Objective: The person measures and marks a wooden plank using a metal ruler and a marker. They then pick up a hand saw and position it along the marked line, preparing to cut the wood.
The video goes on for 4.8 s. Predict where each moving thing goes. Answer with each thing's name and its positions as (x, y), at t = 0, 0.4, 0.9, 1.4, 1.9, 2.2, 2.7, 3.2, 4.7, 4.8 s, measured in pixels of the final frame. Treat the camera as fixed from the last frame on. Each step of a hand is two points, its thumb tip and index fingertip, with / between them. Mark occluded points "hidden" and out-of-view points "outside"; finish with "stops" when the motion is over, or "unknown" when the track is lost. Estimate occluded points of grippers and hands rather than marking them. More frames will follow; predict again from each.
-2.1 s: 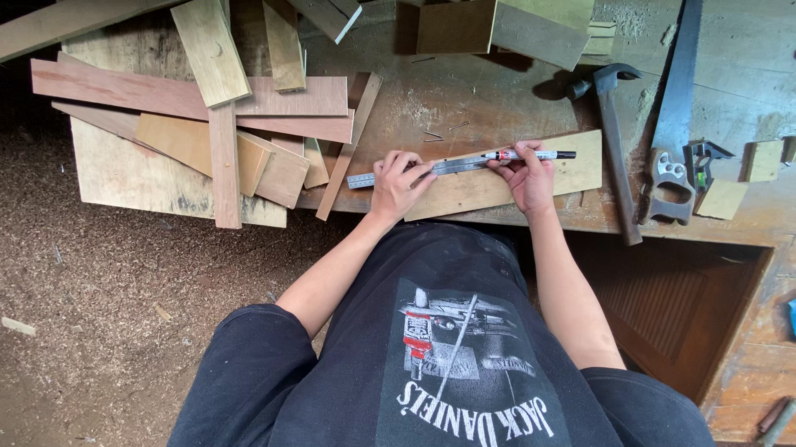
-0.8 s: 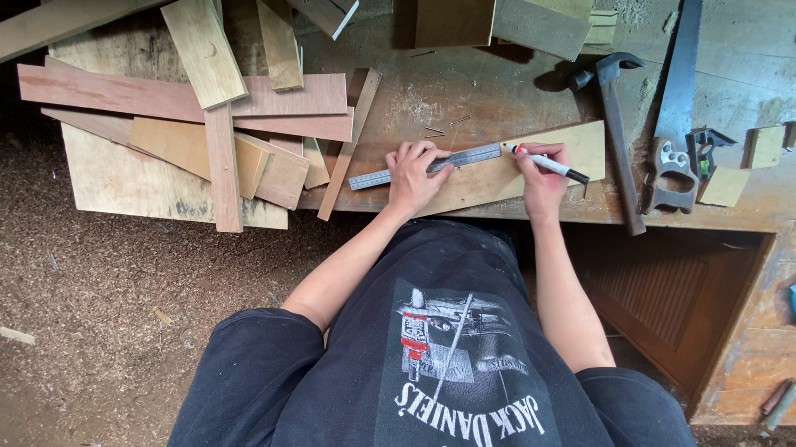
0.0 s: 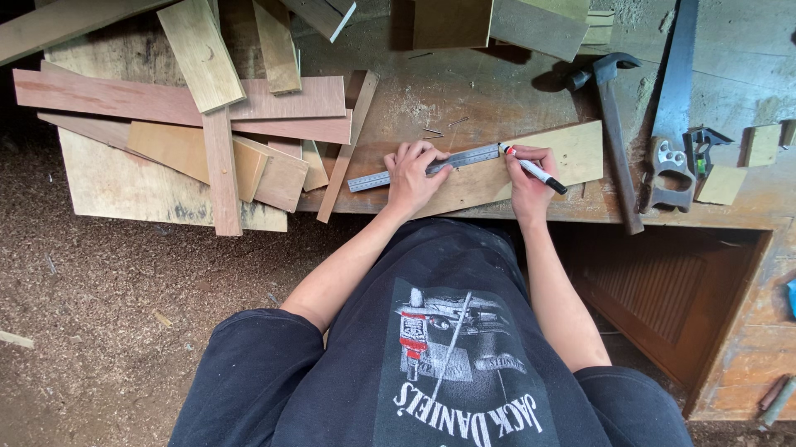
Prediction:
metal ruler: (424, 168) (425, 167) (424, 168) (430, 166) (468, 158) (480, 156) stops
white marker with red band: (535, 170) (536, 177) (542, 175) (574, 177) (577, 164) (554, 149) (572, 143) (569, 143) (600, 133) (625, 139)
black marker cap: (437, 166) (438, 166) (437, 167) (444, 163) (484, 156) (495, 153) (480, 156) (481, 155) (502, 149) (501, 148)
left hand: (451, 171)/(446, 160) (451, 170)/(446, 159) (452, 171)/(446, 160) (457, 168)/(455, 155) (495, 162)/(495, 148) (510, 165)/(508, 141) (496, 162)/(494, 146) (496, 161)/(495, 146) (517, 156)/(515, 141) (516, 156)/(514, 140)
right hand: (510, 155)/(520, 156) (512, 163)/(523, 165) (522, 163)/(530, 162) (558, 165)/(555, 160) (561, 167)/(559, 155) (546, 152)/(555, 130) (561, 149)/(566, 129) (559, 147)/(563, 126) (582, 130)/(572, 121) (625, 117)/(596, 116)

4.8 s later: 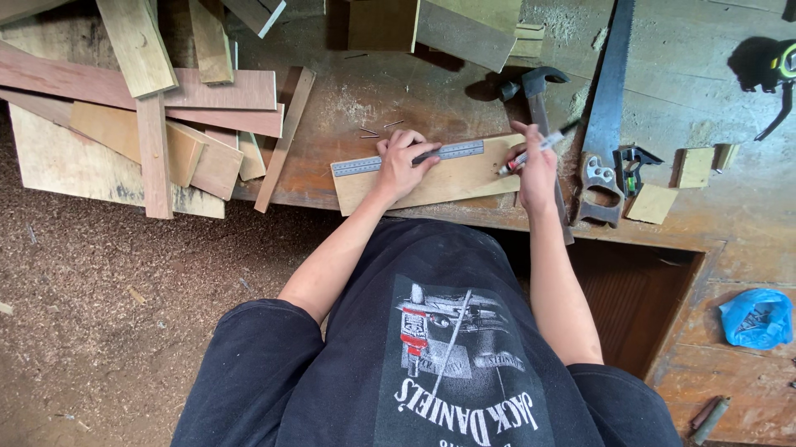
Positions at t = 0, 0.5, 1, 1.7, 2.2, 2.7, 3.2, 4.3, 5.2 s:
metal ruler: (408, 158) (407, 159) (406, 160) (407, 159) (407, 159) (406, 158) (406, 159) (405, 154) (331, 138)
white marker with red band: (539, 149) (541, 154) (521, 163) (516, 164) (519, 172) (516, 165) (516, 168) (527, 166) (528, 170)
left hand: (440, 163)/(438, 148) (437, 164)/(438, 149) (437, 165)/(437, 150) (438, 164)/(438, 149) (438, 163)/(438, 150) (438, 164)/(438, 149) (438, 163)/(437, 149) (435, 158)/(434, 142) (310, 107)/(295, 95)
right hand: (535, 128)/(513, 126) (523, 144)/(524, 142) (502, 153)/(502, 147) (501, 156)/(500, 152) (503, 163)/(500, 158) (501, 157)/(498, 151) (499, 158)/(498, 154) (512, 159)/(510, 156) (522, 165)/(515, 167)

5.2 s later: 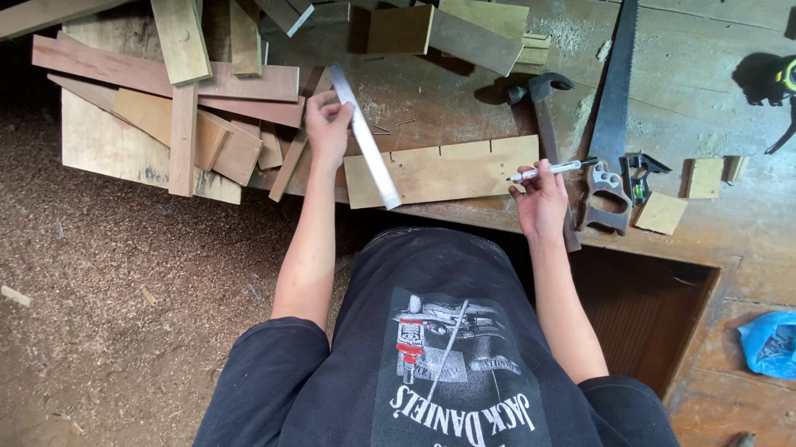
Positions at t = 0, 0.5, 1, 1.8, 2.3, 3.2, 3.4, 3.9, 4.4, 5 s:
metal ruler: (364, 137) (390, 112) (403, 126) stops
white marker with red band: (552, 170) (500, 174) (447, 159) (369, 190) (434, 224) (584, 226) (607, 221) (657, 234) (667, 259) (669, 285)
black marker cap: hidden hidden (363, 157) hidden hidden hidden hidden (679, 251) (692, 274) (706, 296)
left hand: (348, 106)/(335, 95) (359, 105)/(349, 94) (373, 168)/(372, 147) (353, 180)/(366, 169) (444, 228)/(452, 219) (597, 223)/(598, 213) (654, 258)/(659, 246) (674, 257)/(673, 241) (692, 275)/(691, 263) (682, 296)/(670, 289)
right hand: (547, 165)/(539, 168) (485, 171)/(488, 169) (424, 163)/(437, 152) (375, 206)/(375, 200) (438, 240)/(439, 227) (618, 267)/(609, 253) (653, 254)/(642, 247) (703, 264)/(706, 246) (711, 290)/(714, 273) (724, 307)/(719, 301)

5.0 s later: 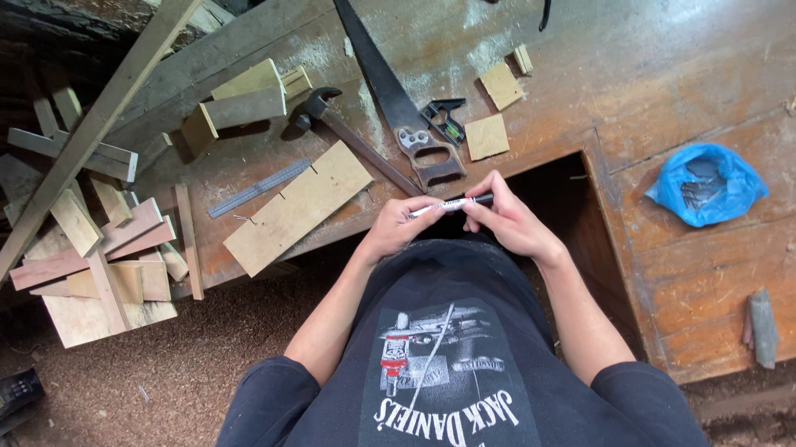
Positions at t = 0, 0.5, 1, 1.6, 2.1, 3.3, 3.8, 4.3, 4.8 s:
white marker with red band: (445, 206) (414, 214) (286, 201) (246, 171) (252, 173) (270, 147) stops
black marker cap: (483, 199) (447, 200) (302, 188) (251, 159) (255, 154) (284, 139) stops
hand saw with wooden handle: (394, 102) (394, 102) (394, 102) (470, 123) (343, 89) (256, 175) (267, 196) (319, 176) (311, 219)
left hand: (438, 214)/(446, 209) (411, 217)/(419, 217) (268, 215)/(277, 204) (231, 194)/(239, 183) (247, 194)/(247, 175) (221, 220)/(230, 222) (121, 264)/(160, 227) (234, 253)/(226, 226) (276, 260)/(238, 218)
right hand: (468, 205)/(472, 200) (431, 206)/(439, 207) (378, 198)/(384, 183) (445, 227)/(452, 203) (320, 181)/(316, 169) (288, 227)/(299, 244) (286, 238)/(298, 255) (326, 235)/(339, 249) (310, 270)/(319, 274)

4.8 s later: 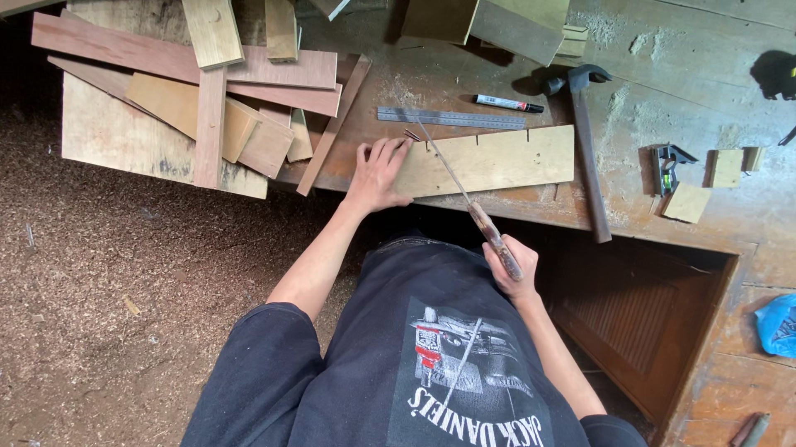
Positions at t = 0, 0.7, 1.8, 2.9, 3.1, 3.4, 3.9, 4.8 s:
hand saw with wooden handle: (455, 180) (452, 169) (447, 161) (436, 145) (437, 149) stops
pale marked wooden plank: (479, 163) (481, 162) (485, 147) (485, 140) stops
left hand: (407, 204)/(407, 140) (408, 208)/(411, 139) (414, 197)/(411, 127) (418, 181)/(414, 117) stops
right hand: (486, 243)/(496, 252) (475, 247)/(480, 252) (448, 244)/(458, 254) (434, 236)/(440, 247) stops

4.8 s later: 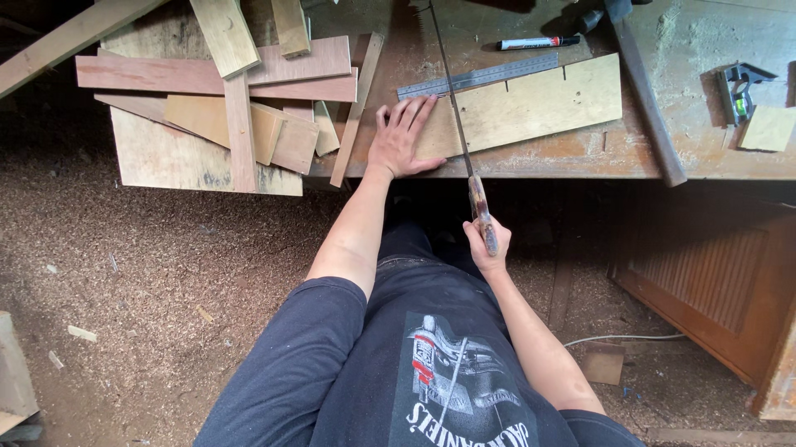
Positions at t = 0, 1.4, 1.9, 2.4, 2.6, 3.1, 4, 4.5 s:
hand saw with wooden handle: (461, 132) (461, 133) (460, 132) (461, 130) (462, 133) (455, 132) (428, 111) (445, 117)
left hand: (444, 164)/(431, 98) (444, 164)/(430, 97) (444, 164)/(430, 96) (445, 162)/(431, 95) (445, 162)/(431, 95) (443, 144)/(435, 107) (424, 116)/(417, 119) (434, 118)/(422, 123)
right hand: (467, 222)/(474, 230) (467, 222)/(474, 232) (468, 222)/(475, 231) (467, 220)/(476, 230) (468, 220)/(477, 230) (471, 213)/(475, 214) (515, 192)/(498, 180) (539, 180)/(517, 162)

